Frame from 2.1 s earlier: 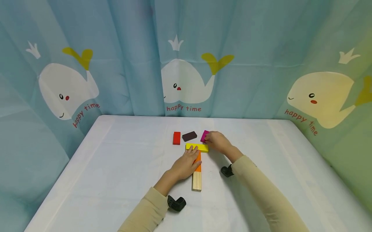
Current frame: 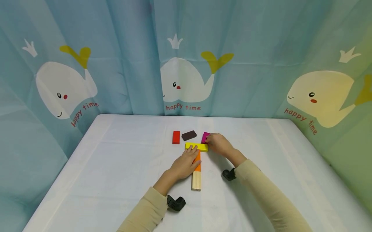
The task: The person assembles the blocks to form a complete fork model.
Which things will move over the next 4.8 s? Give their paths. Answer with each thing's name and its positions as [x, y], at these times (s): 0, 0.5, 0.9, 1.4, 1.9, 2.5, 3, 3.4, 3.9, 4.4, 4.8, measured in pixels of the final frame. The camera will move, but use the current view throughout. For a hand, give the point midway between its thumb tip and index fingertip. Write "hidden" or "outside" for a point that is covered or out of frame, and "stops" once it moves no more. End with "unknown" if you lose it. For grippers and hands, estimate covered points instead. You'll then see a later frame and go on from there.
right hand: [214, 144] [214, 144] [214, 144] [214, 144] [213, 144] [215, 143] [213, 144] [209, 148] [204, 155] stops

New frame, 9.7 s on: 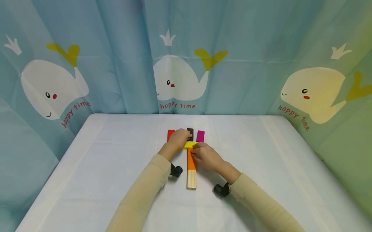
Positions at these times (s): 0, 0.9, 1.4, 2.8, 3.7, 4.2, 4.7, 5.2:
left hand: [197, 137] [198, 138] [197, 140] [197, 143] [188, 133] [182, 134] [179, 138] [179, 138]

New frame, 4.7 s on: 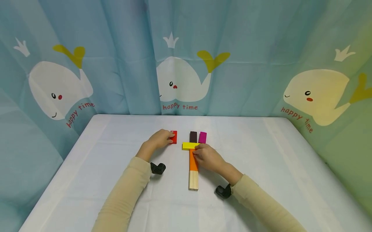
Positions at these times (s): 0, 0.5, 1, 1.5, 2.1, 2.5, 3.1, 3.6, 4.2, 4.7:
red block: [173, 137] [174, 137] [175, 136] [176, 136] [177, 136] [179, 136] [180, 136] [180, 136] [182, 136] [184, 136]
left hand: [181, 139] [181, 139] [181, 141] [183, 138] [184, 138] [185, 138] [186, 139] [186, 139] [189, 139] [190, 139]

